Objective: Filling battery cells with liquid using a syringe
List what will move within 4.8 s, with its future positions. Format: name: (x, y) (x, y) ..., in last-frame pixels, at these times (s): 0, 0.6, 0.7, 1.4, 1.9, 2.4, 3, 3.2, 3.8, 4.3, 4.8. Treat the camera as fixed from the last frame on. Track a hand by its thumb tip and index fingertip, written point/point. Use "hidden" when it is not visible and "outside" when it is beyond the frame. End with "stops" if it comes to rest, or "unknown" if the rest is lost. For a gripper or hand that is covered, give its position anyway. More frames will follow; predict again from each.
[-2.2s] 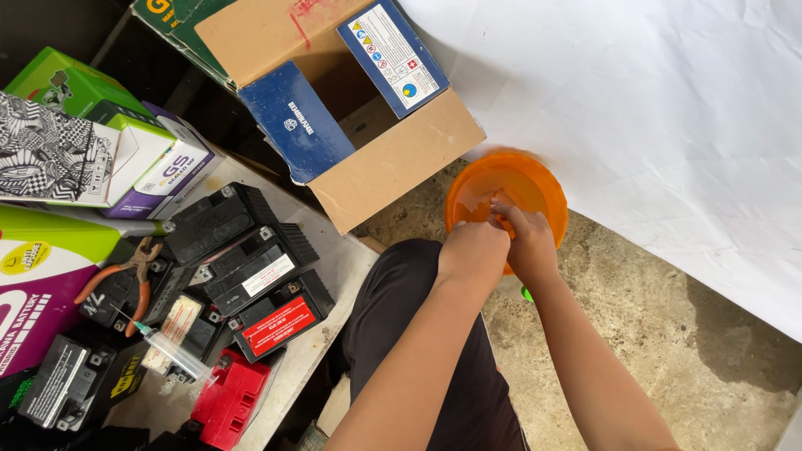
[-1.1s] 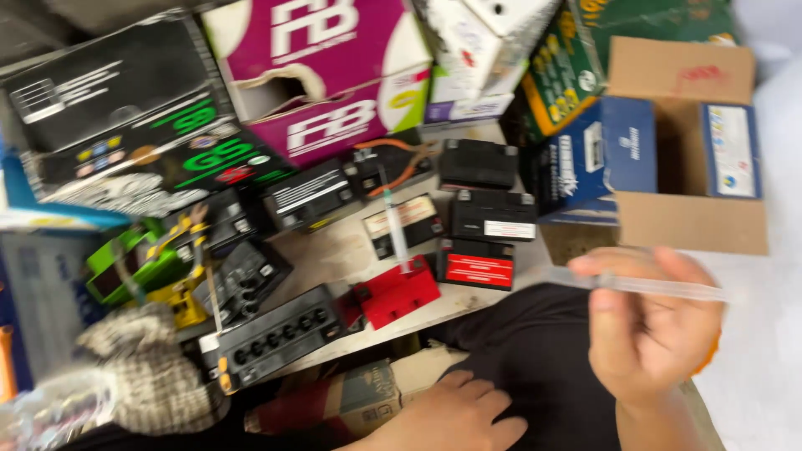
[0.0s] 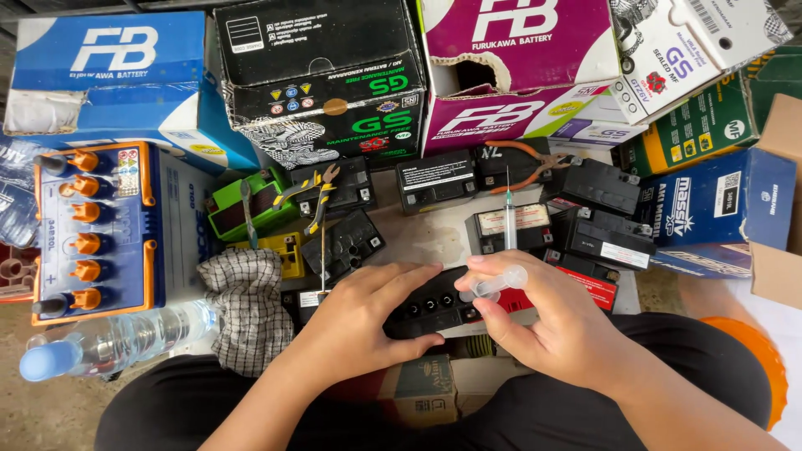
clear plastic syringe without needle: (491, 284) (494, 283) (493, 286) (493, 301) (488, 290) (487, 289) (491, 280) (495, 281) (492, 298) (493, 298) (496, 315)
left hand: (431, 343)/(435, 267) (434, 337)/(435, 263) (434, 337)/(435, 263) (434, 340)/(436, 265) (436, 338)/(437, 263) (436, 339)/(437, 262) (436, 342)/(435, 264) (435, 342)/(435, 264) (434, 340)/(435, 264) (431, 349)/(427, 262) (340, 226)/(309, 192)
right hand: (480, 308)/(475, 261) (480, 303)/(476, 262) (479, 306)/(477, 264) (467, 312)/(471, 278) (478, 307)/(466, 268) (478, 307)/(465, 266) (472, 304)/(473, 249) (478, 302)/(473, 251) (473, 309)/(467, 275) (463, 313)/(469, 285) (463, 319)/(461, 297)

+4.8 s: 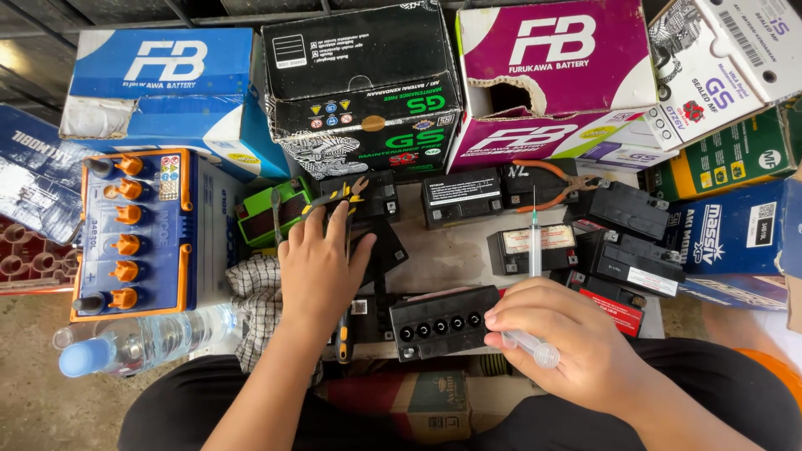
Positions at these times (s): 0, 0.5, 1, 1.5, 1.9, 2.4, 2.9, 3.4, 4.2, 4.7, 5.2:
clear plastic syringe without needle: (526, 343) (520, 345) (525, 338) (519, 330) (518, 329) (524, 316) (526, 315) (533, 305) (527, 327) (527, 325) (520, 322)
left hand: (368, 238)/(339, 203) (414, 250)/(384, 203) (414, 251)/(388, 202) (411, 252)/(388, 201) (402, 255)/(381, 201) (405, 254)/(380, 199) (418, 284)/(428, 246) (454, 360)/(468, 284) stops
right hand: (491, 344)/(492, 323) (489, 347)/(488, 322) (494, 341)/(495, 304) (495, 337)/(524, 281) (495, 336)/(516, 288) (503, 330)/(526, 277) (502, 333)/(525, 271) (514, 327)/(523, 266) (501, 334)/(505, 291) (499, 338)/(534, 281) (509, 342)/(537, 313)

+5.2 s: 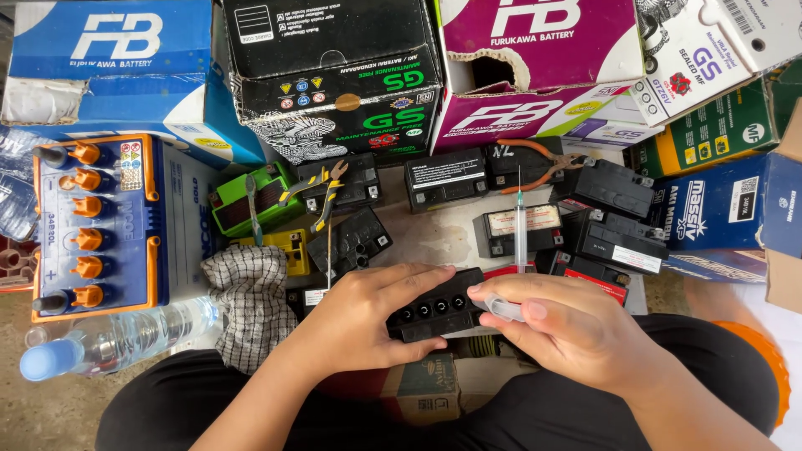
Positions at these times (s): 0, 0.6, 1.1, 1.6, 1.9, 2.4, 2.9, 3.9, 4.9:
clear plastic syringe without needle: (504, 308) (502, 307) (495, 304) (492, 304) (490, 303) (489, 303) (487, 302) (531, 291) (485, 310)
right hand: (494, 327)/(520, 300) (494, 325)/(519, 299) (492, 324)/(507, 298) (492, 324)/(505, 303) (489, 322)/(504, 305) (488, 323)/(505, 305) (486, 315)/(494, 294) (510, 311)/(541, 265) (475, 318)/(474, 290)

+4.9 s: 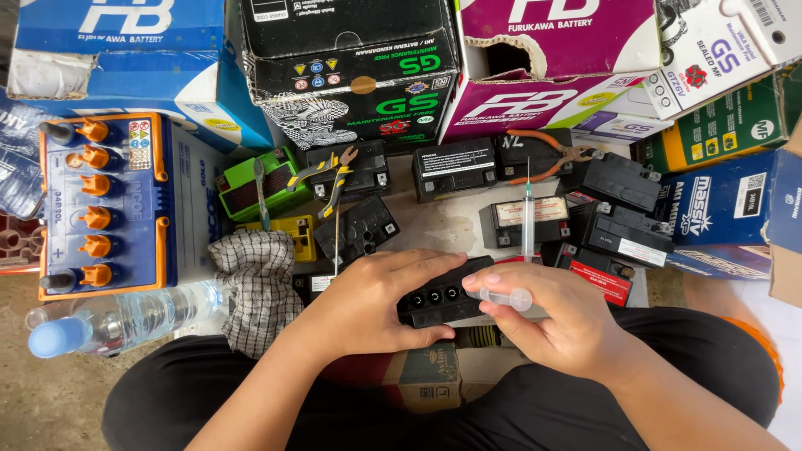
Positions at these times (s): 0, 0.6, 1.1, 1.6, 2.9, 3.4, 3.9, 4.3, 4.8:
clear plastic syringe without needle: (500, 297) (480, 292) (478, 294) (477, 295) (543, 299) (685, 325) (779, 372) (708, 361) (689, 349)
left hand: (442, 337)/(462, 259) (443, 336)/(461, 259) (441, 336)/(461, 259) (442, 337)/(463, 259) (461, 358)/(464, 261) (728, 435)/(759, 416) (764, 403)/(775, 396) (700, 367)/(702, 373) (657, 357)/(654, 366)
right hand: (489, 305)/(491, 276) (484, 308)/(486, 290) (481, 310)/(481, 294) (484, 310)/(479, 295) (535, 320)/(606, 261) (654, 378)/(759, 378) (724, 399)/outside (678, 381)/(703, 370) (680, 363)/(697, 351)

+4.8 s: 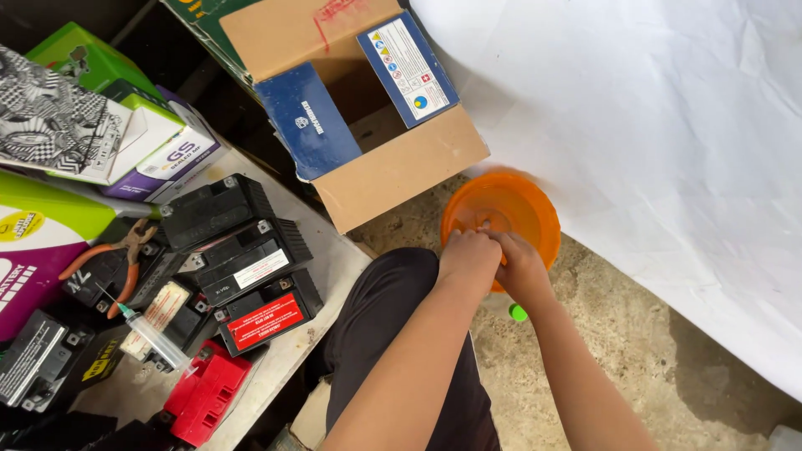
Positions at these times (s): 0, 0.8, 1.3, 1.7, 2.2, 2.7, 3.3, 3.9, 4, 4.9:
clear plastic syringe without needle: (486, 231) (486, 233) (486, 234) (485, 235) (496, 255) (467, 314) outside outside outside outside
left hand: (476, 258)/(485, 262) (476, 268)/(481, 262) (476, 273)/(479, 276) (478, 276)/(479, 278) (460, 344)/(453, 302) outside/(418, 450) outside outside outside outside
right hand: (485, 254)/(482, 236) (488, 246)/(486, 236) (483, 240)/(487, 232) (477, 238)/(481, 231) (482, 253)/(482, 238) (445, 316)/(451, 286) outside outside outside outside

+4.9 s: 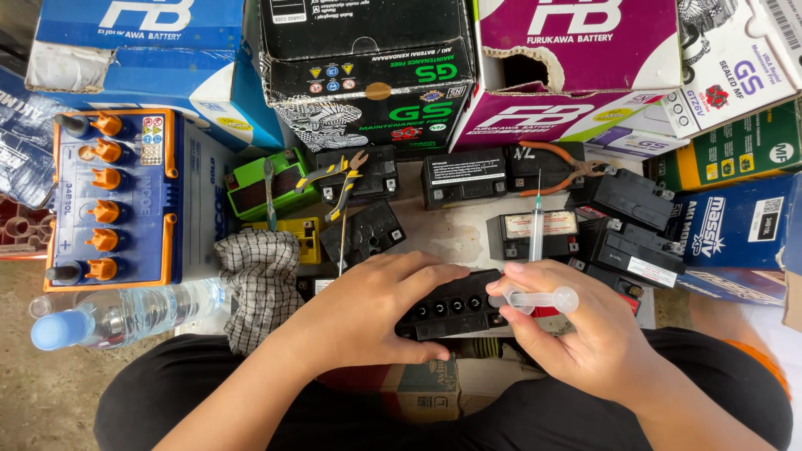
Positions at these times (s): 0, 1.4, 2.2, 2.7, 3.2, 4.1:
clear plastic syringe without needle: (533, 299) (548, 287) (537, 315) (539, 323) stops
left hand: (443, 355)/(459, 272) (444, 352)/(461, 271) (423, 239)/(392, 178) (433, 232)/(390, 178) (433, 234)/(393, 180) (417, 226)/(379, 179)
right hand: (510, 310)/(511, 263) (522, 304)/(522, 251) (511, 318)/(504, 288) (508, 323)/(503, 292) stops

